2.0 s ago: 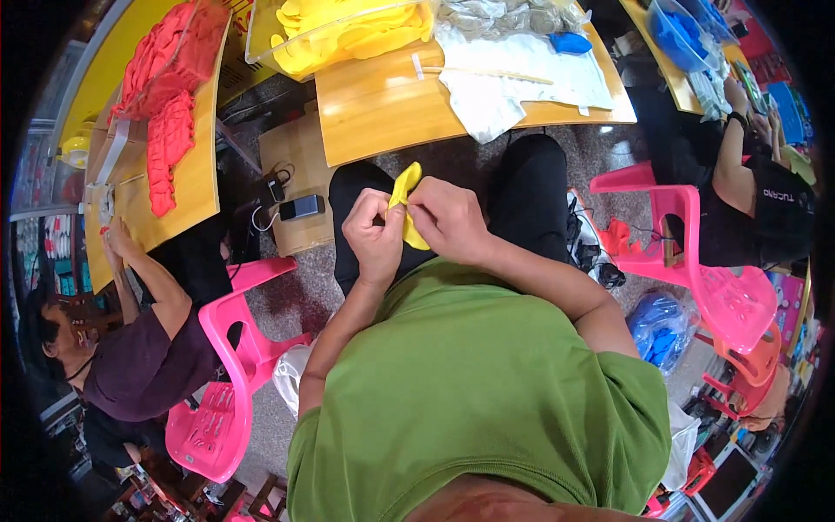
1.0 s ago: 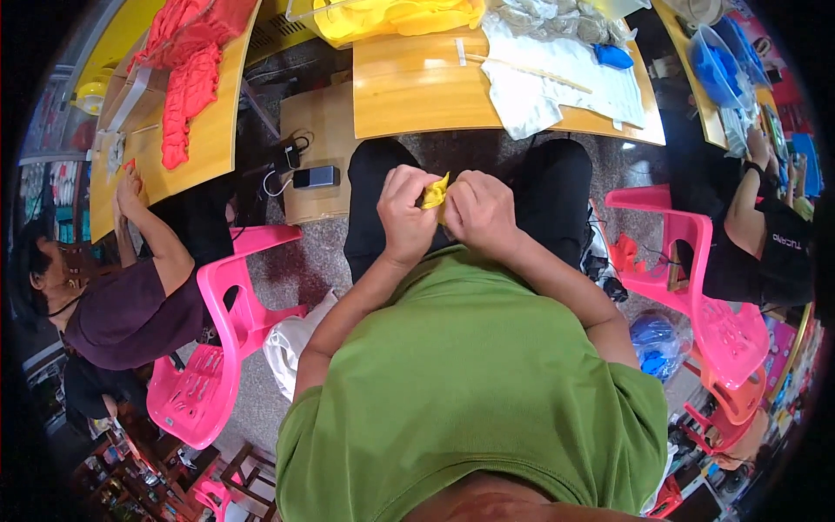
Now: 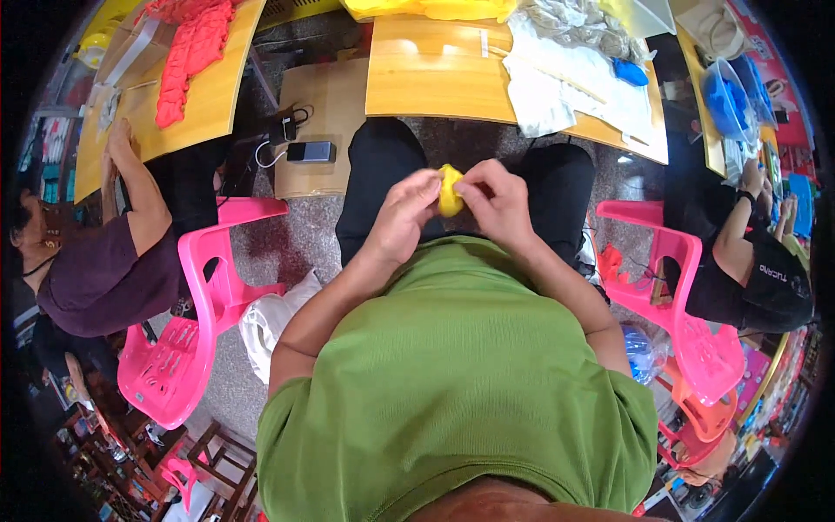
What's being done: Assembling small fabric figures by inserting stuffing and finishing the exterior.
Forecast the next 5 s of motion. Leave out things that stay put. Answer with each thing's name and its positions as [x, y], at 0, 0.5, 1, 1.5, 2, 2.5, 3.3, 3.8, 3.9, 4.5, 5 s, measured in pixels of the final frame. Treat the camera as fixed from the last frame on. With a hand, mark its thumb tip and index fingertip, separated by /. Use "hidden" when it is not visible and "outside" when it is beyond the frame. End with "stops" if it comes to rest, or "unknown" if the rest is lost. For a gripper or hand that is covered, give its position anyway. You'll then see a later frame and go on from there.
yellow fabric shell: [449, 191] [447, 192] [443, 182] [442, 182] [452, 178] [424, 150] [397, 150] [434, 179] [427, 175] [419, 194] [433, 199]
thin wooden stick: [549, 72] [549, 72] [549, 72] [549, 72] [549, 72] [549, 72] [480, 148] [469, 179] stops
left hand: [434, 181]/[452, 180] [429, 199]/[431, 220] [437, 206]/[436, 158] [413, 155]/[423, 171] [435, 188]/[431, 187] [416, 146]/[416, 136] [394, 153]/[390, 139] [436, 181]/[428, 164] [423, 169]/[419, 156] [425, 165]/[418, 169] [443, 181]/[436, 167]
right hand: [454, 192]/[463, 187] [479, 182]/[483, 176] [477, 184]/[482, 167] [478, 188]/[487, 177] [481, 173]/[487, 151] [527, 86]/[535, 77] [525, 160]/[528, 157] [495, 188]/[495, 185] [489, 194]/[489, 190] [478, 205]/[476, 200] [486, 193]/[486, 188]

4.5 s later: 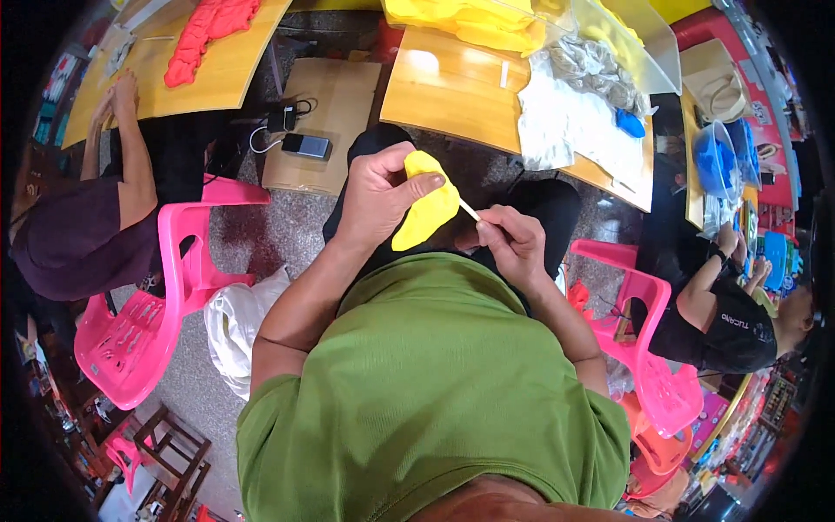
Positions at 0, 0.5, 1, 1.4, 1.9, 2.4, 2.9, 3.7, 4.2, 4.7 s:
yellow fabric shell: [429, 205] [441, 212] [423, 212] [431, 205] [434, 209] [421, 196] [426, 191] [438, 196] [440, 193] [445, 194]
thin wooden stick: [465, 207] [470, 204] [457, 211] [457, 211] [462, 218] [450, 213] [453, 216] [460, 225] stops
left hand: [442, 178]/[432, 181] [454, 197]/[449, 182] [445, 167]/[444, 198] [429, 167]/[448, 166] [432, 174]/[452, 171] [403, 164]/[425, 155] [392, 157]/[424, 155] [414, 163]/[444, 164] [434, 168]/[446, 166] [448, 169]/[447, 173]
right hand: [478, 225]/[476, 220] [488, 215]/[490, 210] [476, 228]/[476, 219] [468, 226]/[470, 219] [470, 230]/[469, 221] [462, 231]/[461, 223] [465, 237]/[459, 236] [471, 238]/[463, 237] [472, 233]/[464, 233] [464, 232]/[460, 228]

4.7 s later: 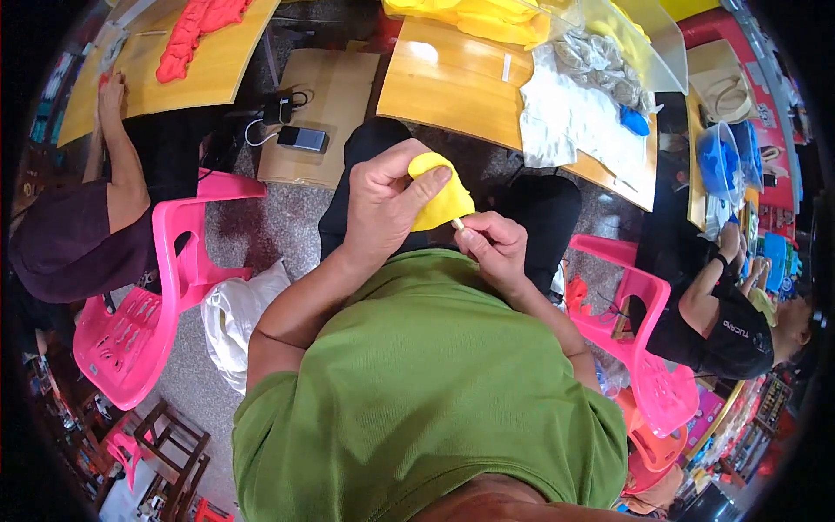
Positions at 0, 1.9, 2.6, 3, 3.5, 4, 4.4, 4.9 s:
thin wooden stick: [457, 222] [483, 215] [475, 228] [471, 222] [467, 219] [472, 220] [464, 221] [469, 228]
left hand: [446, 171]/[445, 174] [447, 170]/[433, 170] [445, 179]/[428, 176] [437, 167]/[428, 168] [431, 164]/[431, 167] [431, 170]/[427, 173] [432, 165]/[436, 158] [429, 168]/[432, 166]
right hand: [462, 232]/[458, 228] [490, 228]/[485, 226] [482, 239]/[476, 238] [477, 234]/[473, 232] [478, 237]/[470, 238] stops

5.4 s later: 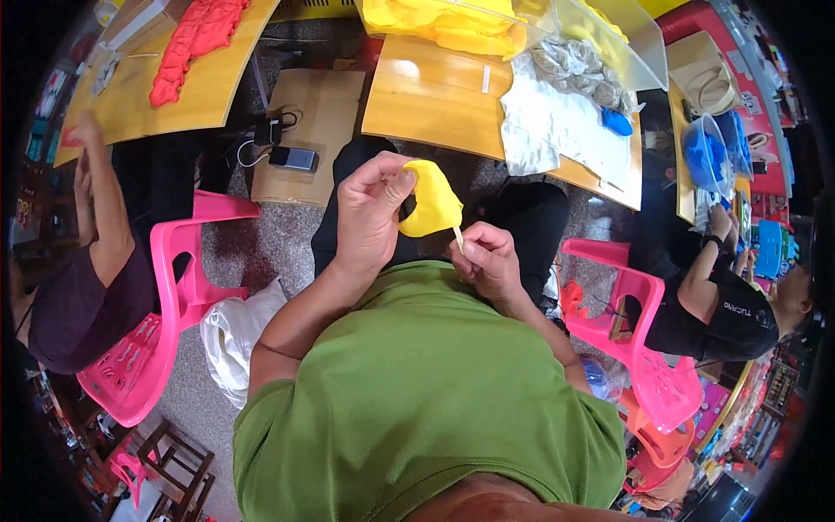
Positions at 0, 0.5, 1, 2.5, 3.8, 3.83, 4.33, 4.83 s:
yellow fabric shell: [432, 201] [430, 207] [389, 163] [471, 113] stops
thin wooden stick: [458, 235] [449, 236] [439, 209] [484, 104] stops
clear plastic bag of stuffing: hidden hidden hidden hidden [524, 118] [520, 118] [471, 132] [472, 149]
left hand: [414, 175]/[416, 165] [438, 184]/[433, 181] [376, 125]/[377, 123] [431, 101]/[422, 84] [509, 155]/[510, 128] [503, 158]/[505, 132] [462, 166]/[461, 142] [439, 145]/[466, 142]
right hand: [465, 245]/[457, 249] [455, 246]/[449, 245] [478, 233]/[477, 232] [539, 64]/[546, 61] [570, 88]/[564, 92] [569, 91]/[564, 95] [474, 181]/[473, 164] [500, 182]/[497, 170]

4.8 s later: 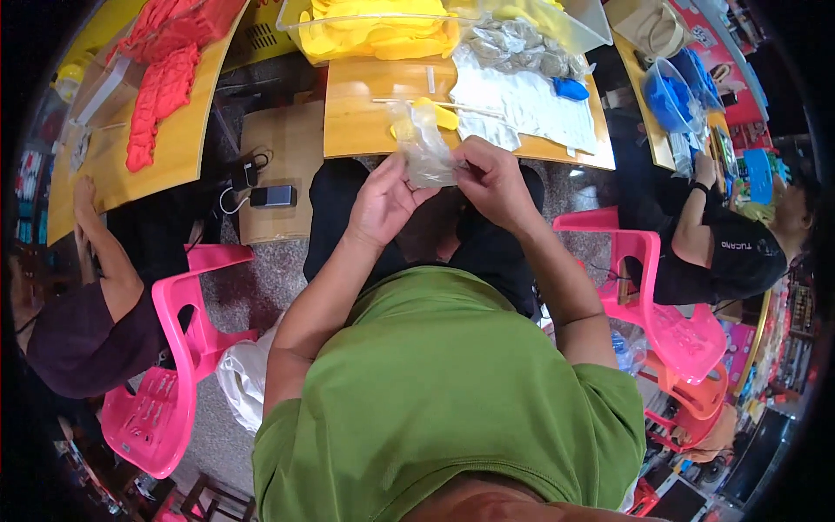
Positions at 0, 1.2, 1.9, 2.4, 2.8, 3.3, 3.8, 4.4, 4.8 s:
clear plastic bag of stuffing: [425, 149] [388, 230] [402, 222] [400, 216] [398, 220] [401, 209] [413, 208] [414, 212] [408, 210]
left hand: [393, 153]/[420, 144] [377, 229]/[376, 226] [360, 210]/[401, 213] [352, 201]/[398, 190] [351, 199]/[395, 187] [349, 191]/[386, 182] [385, 194]/[411, 186] [411, 214]/[403, 181] [392, 204]/[403, 187]
right hand: [459, 173]/[453, 162] [394, 233]/[382, 233] [401, 255]/[392, 244] [410, 231]/[414, 209] [408, 241]/[405, 233] [413, 234]/[420, 211] [430, 207]/[422, 206] [432, 203]/[432, 193] [410, 224]/[419, 183]

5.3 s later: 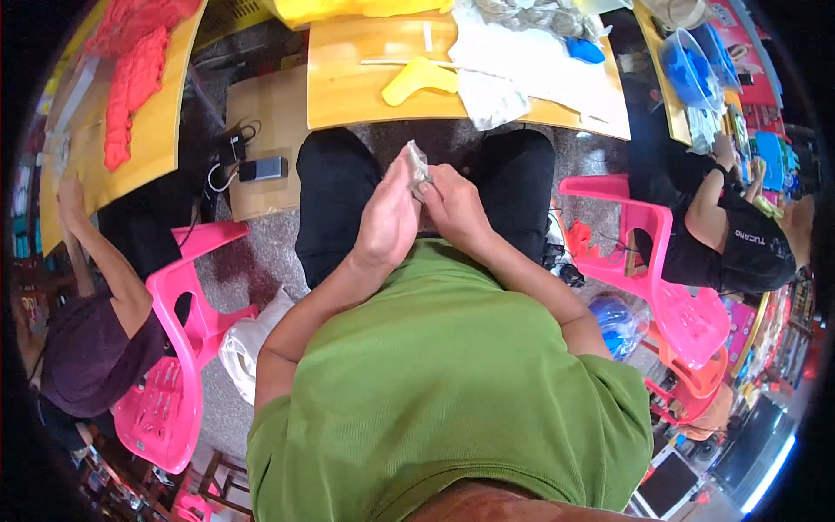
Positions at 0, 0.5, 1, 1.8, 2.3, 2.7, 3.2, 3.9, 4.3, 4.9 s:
yellow fabric shell: [417, 77] [427, 76] [419, 83] [424, 103] [443, 112] [440, 118] [426, 120] [413, 141] [412, 149] [409, 158]
clear plastic bag of stuffing: [416, 170] [499, 149] [491, 144] [480, 158] [459, 174] [458, 175] [445, 161] [442, 176] [432, 181] [418, 183]
left hand: [393, 161]/[420, 146] [431, 91]/[418, 62] [409, 79]/[404, 68] [417, 119]/[415, 111] [422, 140]/[418, 120] [430, 149]/[435, 142] [424, 155]/[431, 140] [414, 179]/[415, 168] [415, 187]/[414, 177] [408, 185]/[400, 181]
right hand: [422, 185]/[420, 170] [505, 143]/[492, 147] [495, 139]/[481, 144] [479, 162]/[473, 163] [457, 176]/[450, 177] [455, 167]/[448, 174] [445, 171]/[439, 154] [435, 162]/[431, 165] [432, 182]/[429, 184] [427, 191]/[422, 178]

